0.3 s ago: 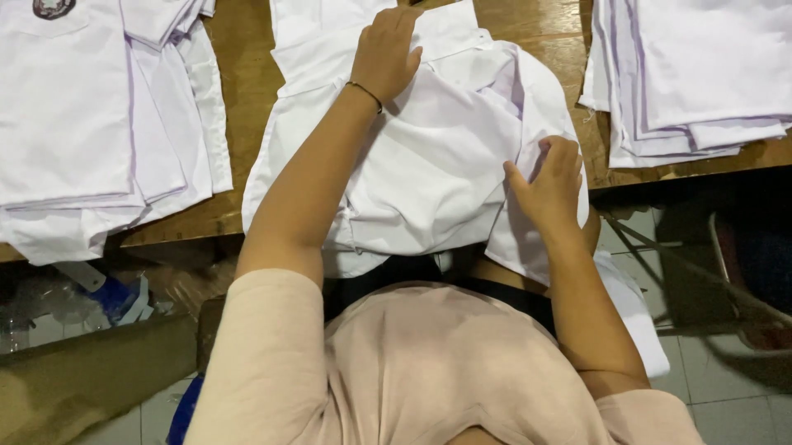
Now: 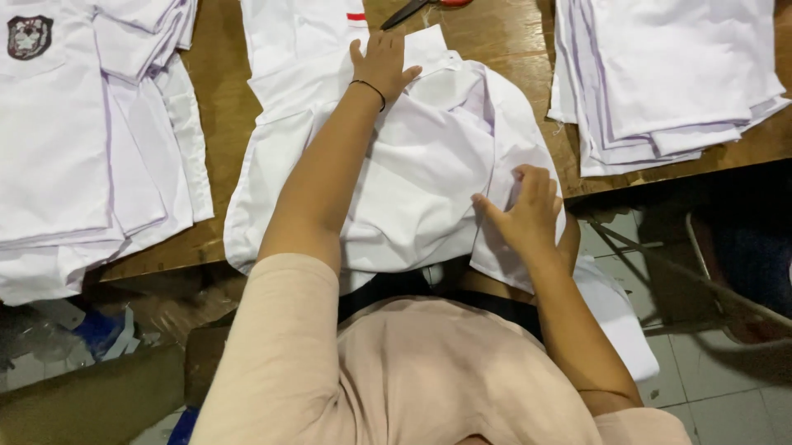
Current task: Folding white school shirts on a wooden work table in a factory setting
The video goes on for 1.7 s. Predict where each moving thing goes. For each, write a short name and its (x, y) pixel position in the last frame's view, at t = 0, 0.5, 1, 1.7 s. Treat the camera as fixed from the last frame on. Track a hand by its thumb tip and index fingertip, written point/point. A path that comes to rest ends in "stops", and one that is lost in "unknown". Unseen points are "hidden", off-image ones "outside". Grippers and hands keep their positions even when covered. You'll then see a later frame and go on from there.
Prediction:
white school shirt: (402, 171) (426, 151) (367, 163) (370, 167)
left hand: (418, 67)/(401, 30) (403, 13)/(400, 0) unknown
right hand: (480, 196)/(518, 173) (573, 169)/(574, 171) (582, 137)/(576, 138) (584, 69)/(583, 76)

